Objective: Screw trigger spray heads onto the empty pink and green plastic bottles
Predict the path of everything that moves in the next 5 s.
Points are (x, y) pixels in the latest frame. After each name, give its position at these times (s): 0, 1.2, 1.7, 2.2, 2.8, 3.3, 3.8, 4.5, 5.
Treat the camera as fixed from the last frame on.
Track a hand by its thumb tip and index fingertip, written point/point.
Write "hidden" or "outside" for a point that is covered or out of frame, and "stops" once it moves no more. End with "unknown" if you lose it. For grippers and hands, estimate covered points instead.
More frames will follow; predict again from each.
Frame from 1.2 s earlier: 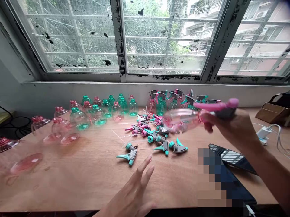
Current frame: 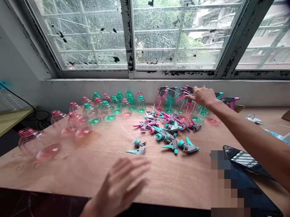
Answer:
clear pink plastic bottle: (81, 127) (112, 155) (153, 172) (159, 171) (157, 167) (157, 166) (156, 167) (176, 168) (177, 169)
pink and gray trigger spray head: (195, 126) (195, 126) (195, 126) (195, 126) (200, 131) (207, 126) (278, 164) (220, 181) (226, 180)
left hand: (145, 178)/(152, 170) (107, 154)/(105, 142) (155, 181)/(145, 149) (162, 188)/(151, 151) (163, 186)/(151, 153) (159, 181)/(147, 149) (160, 182)/(150, 152) (186, 123)/(185, 119) (167, 120)/(167, 117)

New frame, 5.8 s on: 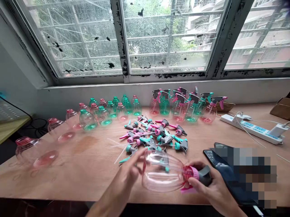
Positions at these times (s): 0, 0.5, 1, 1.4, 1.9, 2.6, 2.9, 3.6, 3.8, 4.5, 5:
clear pink plastic bottle: (163, 172) (154, 176) (158, 178) stops
pink and gray trigger spray head: (200, 177) (190, 184) (191, 182) stops
left hand: (134, 166)/(150, 147) (143, 178)/(145, 154) (147, 198)/(142, 155) (149, 200)/(143, 155) (148, 194)/(140, 154) (150, 202)/(140, 154) (149, 198)/(140, 154) (148, 197)/(142, 155) (147, 197)/(140, 154) (148, 197)/(141, 154) (147, 194)/(141, 155)
right hand: (186, 177)/(187, 170) (175, 188)/(175, 177) (179, 178)/(179, 175) (179, 180)/(179, 180) (178, 179)/(179, 178) stops

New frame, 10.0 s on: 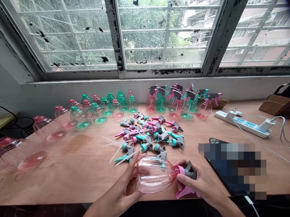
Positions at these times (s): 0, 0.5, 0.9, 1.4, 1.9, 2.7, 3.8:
left hand: (142, 192)/(136, 153) (141, 192)/(136, 153) (141, 193)/(136, 154) (142, 193)/(136, 154) (141, 191)/(136, 153) (145, 198)/(139, 154) (144, 195)/(137, 152)

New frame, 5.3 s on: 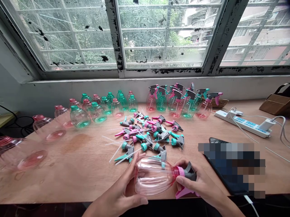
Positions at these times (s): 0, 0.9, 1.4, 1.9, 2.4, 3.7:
left hand: (144, 200)/(139, 154) (145, 197)/(138, 153) (145, 197)/(139, 153) (144, 194)/(138, 153) (143, 194)/(138, 153) (143, 201)/(138, 153)

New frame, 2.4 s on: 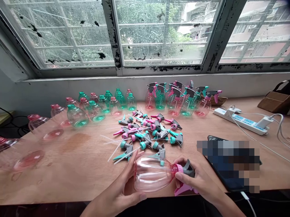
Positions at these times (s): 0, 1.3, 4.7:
clear pink plastic bottle: (154, 173) (153, 175) (158, 103)
pink and gray trigger spray head: (186, 173) (185, 175) (161, 88)
left hand: (142, 193)/(136, 152) (141, 200)/(136, 152) (162, 126)/(163, 122)
right hand: (174, 173)/(174, 170) (174, 173)/(173, 173) (162, 96)/(165, 95)

